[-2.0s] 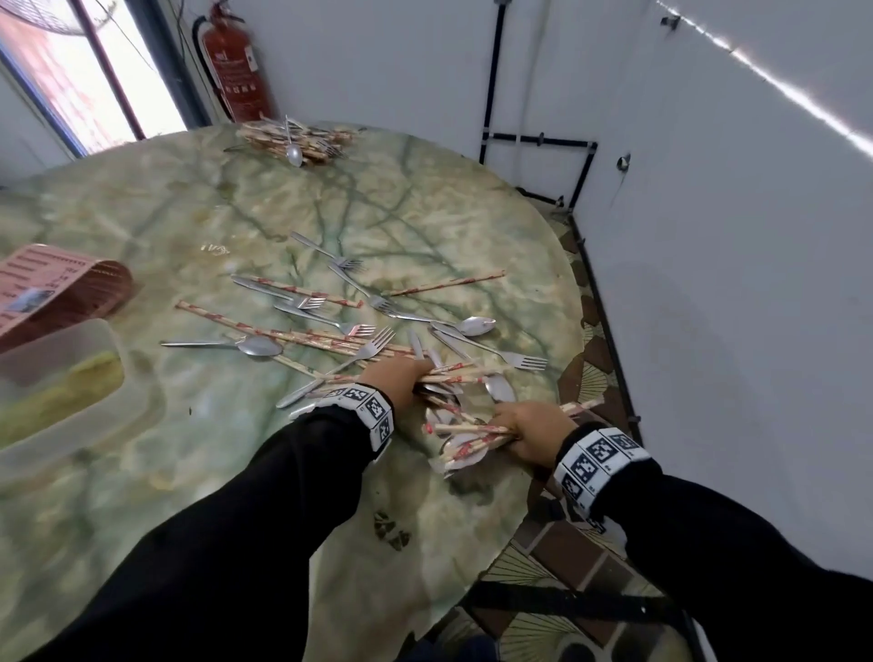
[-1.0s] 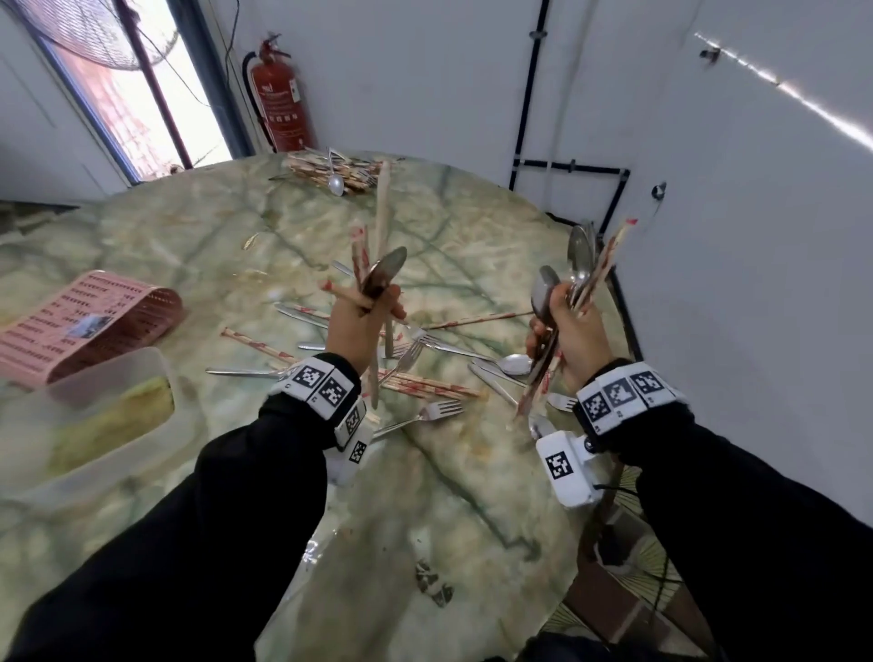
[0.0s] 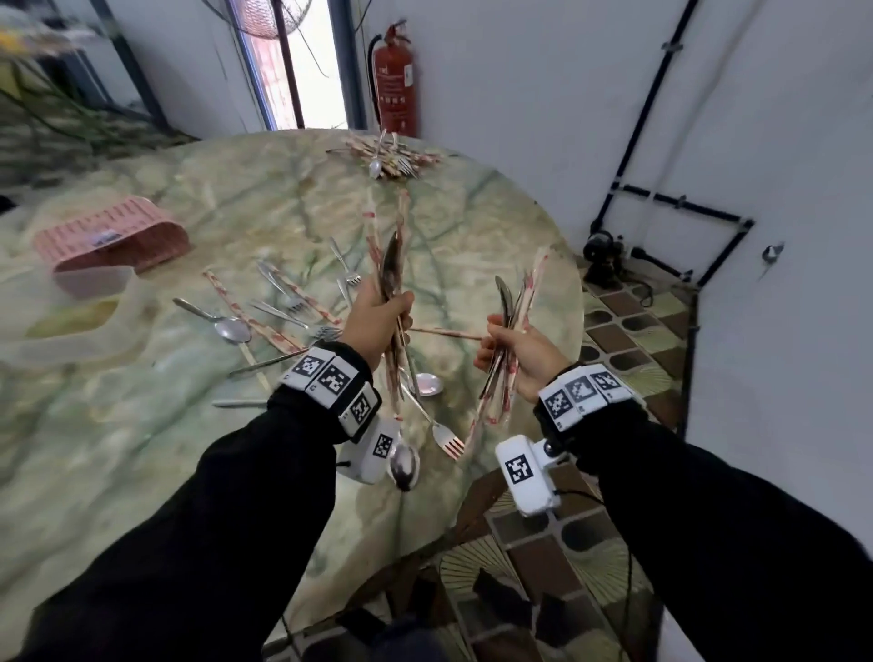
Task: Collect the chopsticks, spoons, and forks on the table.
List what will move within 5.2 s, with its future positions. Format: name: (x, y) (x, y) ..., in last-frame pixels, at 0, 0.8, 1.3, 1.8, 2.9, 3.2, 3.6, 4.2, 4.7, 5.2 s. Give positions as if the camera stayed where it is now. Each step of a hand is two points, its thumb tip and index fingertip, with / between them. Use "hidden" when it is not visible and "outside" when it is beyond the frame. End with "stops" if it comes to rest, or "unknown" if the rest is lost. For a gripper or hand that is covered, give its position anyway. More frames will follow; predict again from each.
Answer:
bundle of chopsticks and cutlery: (390, 293) (435, 275) (466, 256) (475, 257) (417, 190) (412, 182) (387, 173) (370, 163) (362, 144) (352, 119)
bundle of chopsticks and spoons: (506, 348) (505, 276) (524, 237) (524, 224) (461, 153) (450, 133) (415, 125) (399, 141) (402, 141) (414, 108)
left hand: (406, 299)/(399, 287) (453, 270)/(441, 259) (483, 256)/(469, 242) (490, 252)/(470, 239) (435, 182)/(410, 179) (429, 176)/(406, 173) (398, 169)/(379, 159) (374, 163)/(371, 150) (368, 144)/(360, 128) (361, 122)/(353, 106)
right hand: (487, 327)/(492, 321) (493, 277)/(499, 271) (519, 249)/(518, 236) (528, 235)/(509, 232) (470, 150)/(458, 160) (448, 132)/(437, 143) (412, 128)/(400, 139) (393, 148)/(381, 157) (396, 144)/(376, 150) (386, 113)/(361, 119)

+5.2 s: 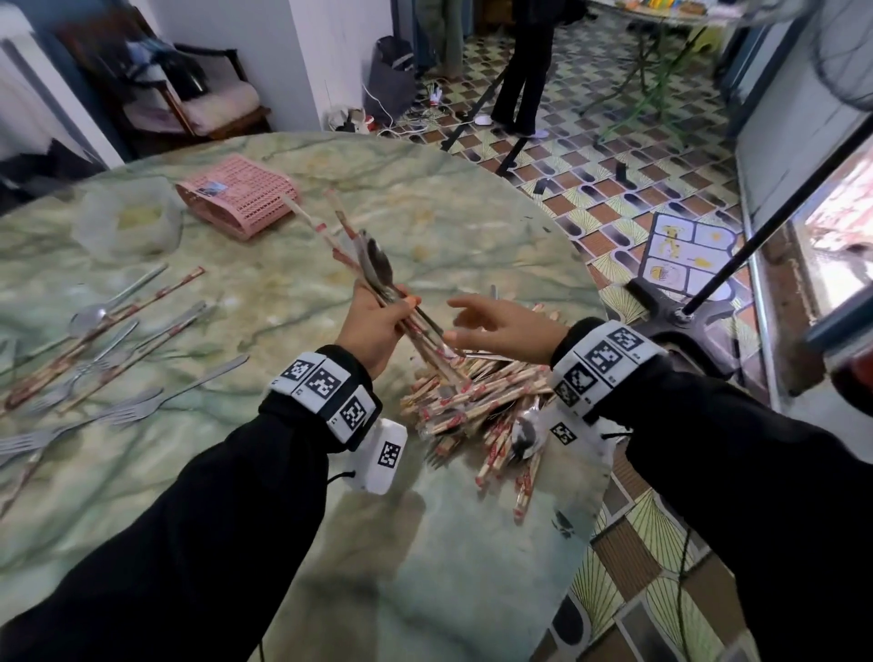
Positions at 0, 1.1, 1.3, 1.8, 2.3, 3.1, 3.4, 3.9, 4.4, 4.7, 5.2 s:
bundle of chopsticks and cutlery: (387, 291) (454, 350) (457, 368) (450, 363) hidden hidden hidden hidden hidden hidden hidden
pile of chopsticks and cutlery: (487, 410) (487, 410) (487, 410) (487, 410) (500, 391) (480, 426) (480, 424) (484, 396) stops
left hand: (412, 305)/(396, 278) (439, 341)/(445, 348) (440, 346)/(460, 353) (475, 319)/(457, 288) (508, 384)/(482, 324) (479, 433)/(466, 339) (470, 428)/(467, 356) (386, 427)/(397, 399) (181, 525)/(203, 487) (33, 526)/(61, 490) outside
right hand: (443, 337)/(443, 303) (560, 380)/(553, 347) (555, 381)/(556, 345) (582, 370)/(595, 388) (493, 370)/(516, 402) (485, 430)/(528, 414) (492, 428)/(527, 415) (462, 469)/(499, 431) (287, 573)/(313, 519) (137, 570)/(163, 514) (108, 454)/(136, 418)

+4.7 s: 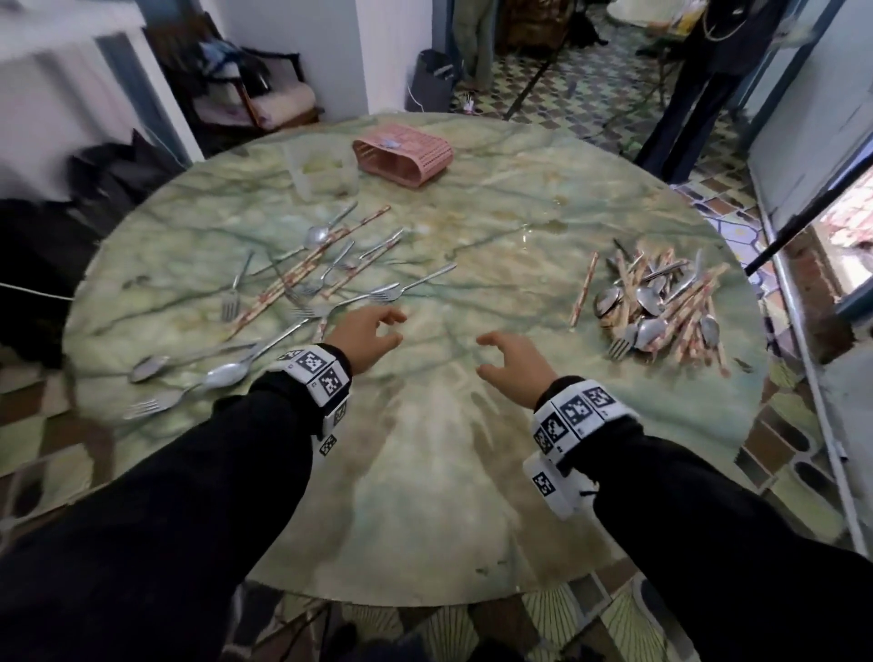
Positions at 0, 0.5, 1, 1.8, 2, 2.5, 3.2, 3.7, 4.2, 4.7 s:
bunch of forks, spoons and chopsticks: hidden hidden hidden hidden hidden hidden (111, 261) (133, 265) (215, 364) (199, 357)
bunch of chopsticks, forks and a spoon: hidden hidden hidden hidden hidden hidden (254, 361) (292, 376) (329, 390) (326, 364)
metal fork: (348, 303) (348, 303) (352, 300) (183, 244) (119, 218) (170, 354) hidden hidden hidden hidden
metal fork: (412, 284) (412, 284) (412, 285) (311, 340) (279, 357) (263, 369) hidden hidden hidden hidden
left hand: (399, 336)/(402, 319) (294, 314)/(291, 305) (319, 307)/(289, 315) (142, 179)/(127, 177) (108, 210)/(106, 205) (151, 389)/(151, 367) (134, 267)/(139, 256) (150, 246)/(148, 246) (205, 368)/(231, 371) (193, 371)/(207, 369)
right hand: (478, 365)/(477, 337) (391, 316)/(397, 297) (408, 291)/(410, 290) (339, 330)/(333, 316) (276, 349)/(273, 340) (246, 372)/(247, 361) (249, 354)/(252, 350) (297, 358)/(303, 342) (325, 383)/(327, 382) (329, 362)/(330, 357)

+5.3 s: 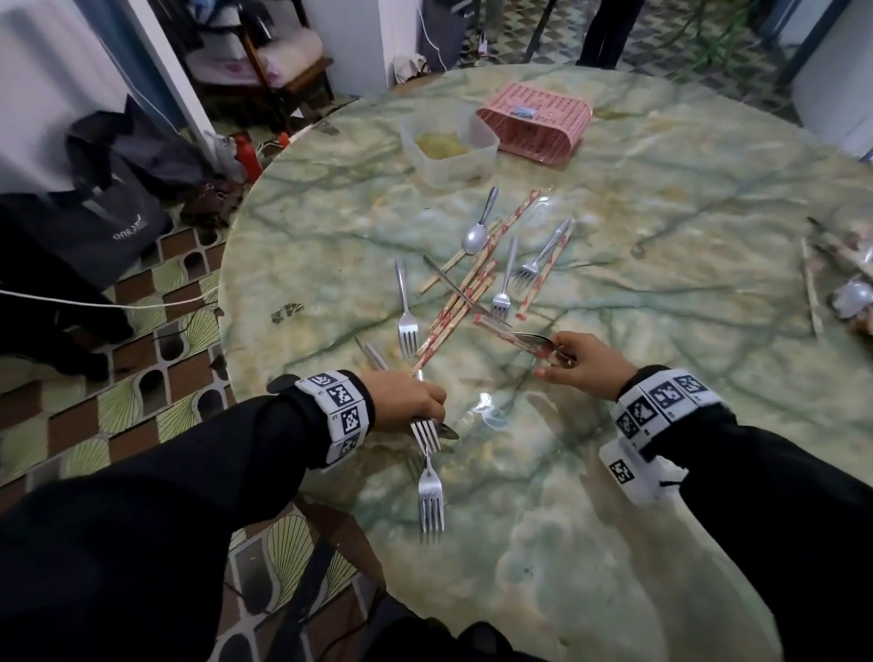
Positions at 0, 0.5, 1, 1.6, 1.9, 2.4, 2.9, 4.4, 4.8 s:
bunch of forks, spoons and chopsticks: (413, 410) (454, 408) (462, 442) (465, 303) (407, 275) (397, 309) (417, 253) (452, 261) (451, 260)
bunch of chopsticks, forks and a spoon: (535, 345) (548, 343) (555, 355) (549, 313) (523, 307) (530, 290) (544, 264) (482, 273) (484, 277)
metal fork: (428, 478) (466, 464) hidden hidden hidden hidden hidden hidden hidden
metal fork: (464, 296) (464, 296) (464, 296) (464, 296) (464, 296) (472, 285) (490, 294) hidden hidden
left hand: (426, 425)/(429, 423) (446, 411)/(453, 397) (465, 441)/(475, 442) (483, 324)/(488, 311) (393, 305)/(412, 287) (393, 309)/(404, 308) (415, 259)/(421, 266) (453, 287)/(446, 283) (448, 281)/(441, 284)
right hand: (532, 371)/(543, 358) (547, 361)/(557, 371) (552, 366)/(566, 382) (551, 321)/(549, 345) (498, 344)/(510, 332) (506, 304)/(507, 292) (539, 241)/(532, 256) (469, 301)/(468, 308) (459, 308)/(469, 308)

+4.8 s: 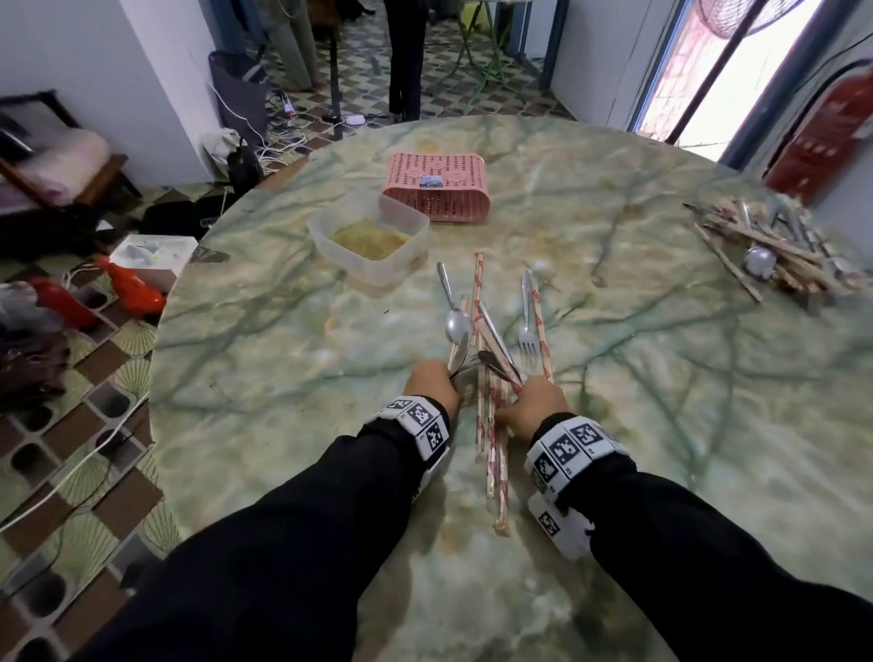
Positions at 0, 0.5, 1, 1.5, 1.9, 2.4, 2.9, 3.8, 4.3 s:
bunch of forks, spoons and chopsticks: (454, 363) (444, 369) (414, 364) (472, 363) (475, 367) (456, 364) (460, 335) (485, 333) (475, 309)
bunch of chopsticks, forks and a spoon: (507, 371) (509, 369) (530, 382) (520, 374) (511, 369) (540, 382) (585, 359) (584, 349) (634, 310)
red-patterned chopsticks: (498, 444) (503, 437) (503, 437) (503, 437) (499, 400) hidden hidden hidden hidden
metal spoon: (453, 311) (453, 311) (453, 311) (453, 311) (453, 311) (453, 311) (453, 311) (500, 349) hidden
left hand: (463, 387)/(453, 393) (443, 393)/(435, 397) (428, 377)/(409, 399) (488, 394)/(472, 397) (471, 402)/(457, 399) (464, 384)/(450, 394) (478, 345)/(476, 351) (463, 333)/(461, 331) (468, 321)/(456, 323)
right hand: (495, 414)/(510, 412) (501, 400)/(505, 402) (522, 398)/(522, 405) (495, 411)/(513, 403) (500, 397)/(504, 401) (535, 408)/(536, 415) (565, 351)/(568, 360) (554, 369)/(561, 370) (617, 298)/(613, 300)

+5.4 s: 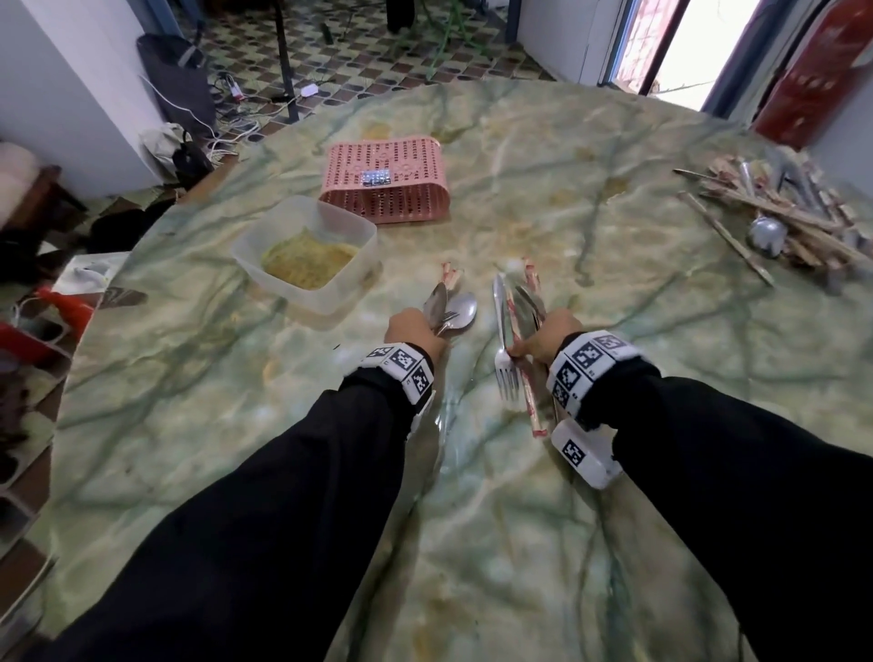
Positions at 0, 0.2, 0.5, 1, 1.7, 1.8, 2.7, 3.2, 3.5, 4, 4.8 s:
bunch of forks, spoons and chopsticks: (443, 308) (440, 309) (426, 303) (416, 284) (418, 288) (426, 288) (710, 391) (860, 416) outside outside outside
bunch of chopsticks, forks and a spoon: (533, 311) (518, 317) (550, 315) (528, 329) (527, 368) (534, 353) (808, 457) outside outside outside outside
metal fork: (503, 348) (503, 348) (503, 348) (503, 348) (536, 388) hidden hidden hidden hidden hidden hidden
left hand: (442, 338)/(429, 346) (444, 339)/(424, 343) (427, 331)/(420, 340) (419, 308)/(422, 315) (419, 319)/(423, 320) (431, 318)/(428, 321) (695, 434)/(712, 439) (866, 455)/(856, 447) outside outside outside
right hand: (508, 349)/(532, 343) (513, 339)/(530, 337) (533, 318)/(537, 329) (536, 334)/(531, 330) (531, 367)/(524, 367) (541, 358)/(531, 355) (828, 511)/(830, 493) outside outside outside outside

